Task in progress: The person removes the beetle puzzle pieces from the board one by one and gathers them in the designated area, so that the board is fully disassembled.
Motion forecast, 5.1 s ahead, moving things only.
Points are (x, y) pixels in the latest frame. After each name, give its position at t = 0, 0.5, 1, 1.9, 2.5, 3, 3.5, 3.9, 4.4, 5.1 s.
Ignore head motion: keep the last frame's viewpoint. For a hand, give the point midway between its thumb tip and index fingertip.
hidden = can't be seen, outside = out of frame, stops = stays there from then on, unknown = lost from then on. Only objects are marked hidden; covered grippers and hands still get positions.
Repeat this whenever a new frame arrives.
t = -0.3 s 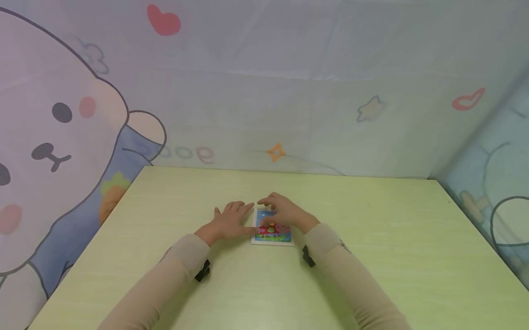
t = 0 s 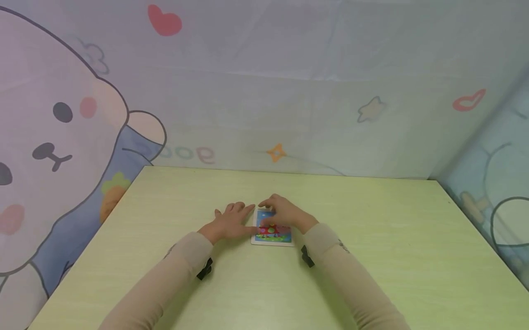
blue corner puzzle piece with red and yellow patch: (262, 215) (263, 216) (262, 217) (262, 216) (262, 217) (263, 215) (263, 214) (262, 214) (263, 215) (276, 203)
right hand: (258, 212) (259, 214) (259, 215) (259, 214) (259, 214) (259, 214) (258, 213) (260, 210) (261, 208) (276, 197)

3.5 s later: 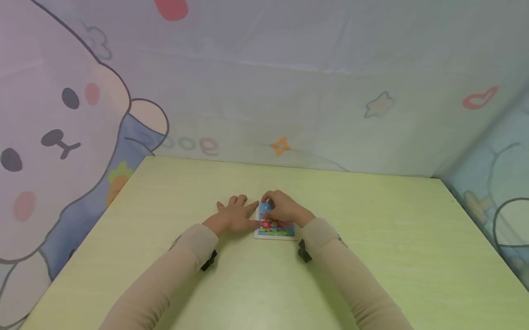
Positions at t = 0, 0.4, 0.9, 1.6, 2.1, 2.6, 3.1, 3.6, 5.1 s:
blue corner puzzle piece with red and yellow patch: (265, 208) (264, 208) (265, 208) (279, 197) (307, 189) (322, 193) (331, 195) (338, 197) (340, 204)
right hand: (261, 207) (262, 204) (263, 201) (278, 191) (304, 183) (319, 187) (327, 189) (334, 191) (335, 197)

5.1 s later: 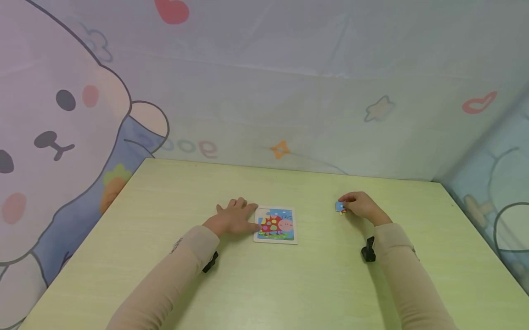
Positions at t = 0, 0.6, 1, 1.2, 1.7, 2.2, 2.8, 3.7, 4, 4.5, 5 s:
right hand: (335, 200) (336, 201) (335, 196) (331, 192) (311, 188) (291, 192) (275, 206) (267, 213) stops

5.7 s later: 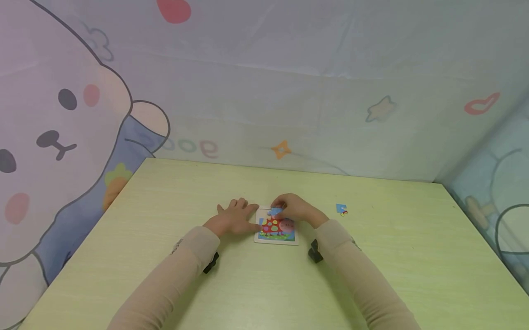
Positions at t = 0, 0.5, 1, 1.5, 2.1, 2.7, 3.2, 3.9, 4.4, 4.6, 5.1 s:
blue edge puzzle piece with red patch: (275, 212) (276, 212) (276, 212) (278, 209) (303, 206) (335, 199) (357, 199) (362, 208) stops
right hand: (271, 209) (272, 209) (273, 207) (277, 205) (300, 200) (330, 195) (350, 194) (354, 201) stops

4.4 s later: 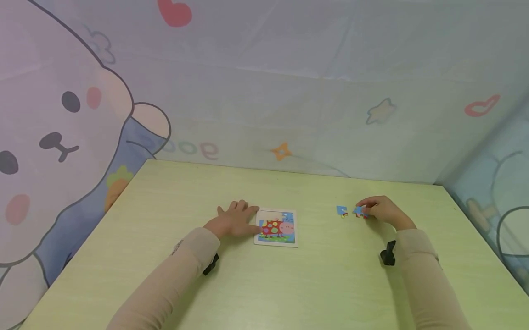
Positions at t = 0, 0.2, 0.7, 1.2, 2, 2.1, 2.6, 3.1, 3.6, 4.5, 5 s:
right hand: (351, 205) (351, 205) (351, 205) (352, 202) (331, 189) (327, 189) (302, 197) (286, 205) (282, 211) (280, 215) (280, 216)

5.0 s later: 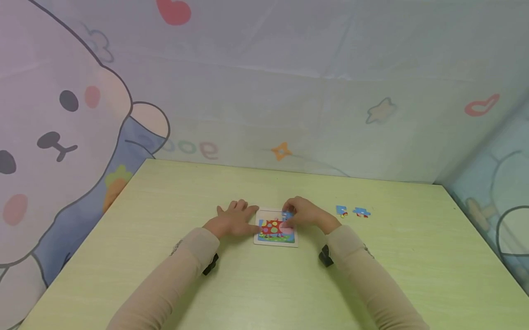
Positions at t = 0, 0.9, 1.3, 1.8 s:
right hand: (280, 215) (282, 213) (284, 210) (289, 206)

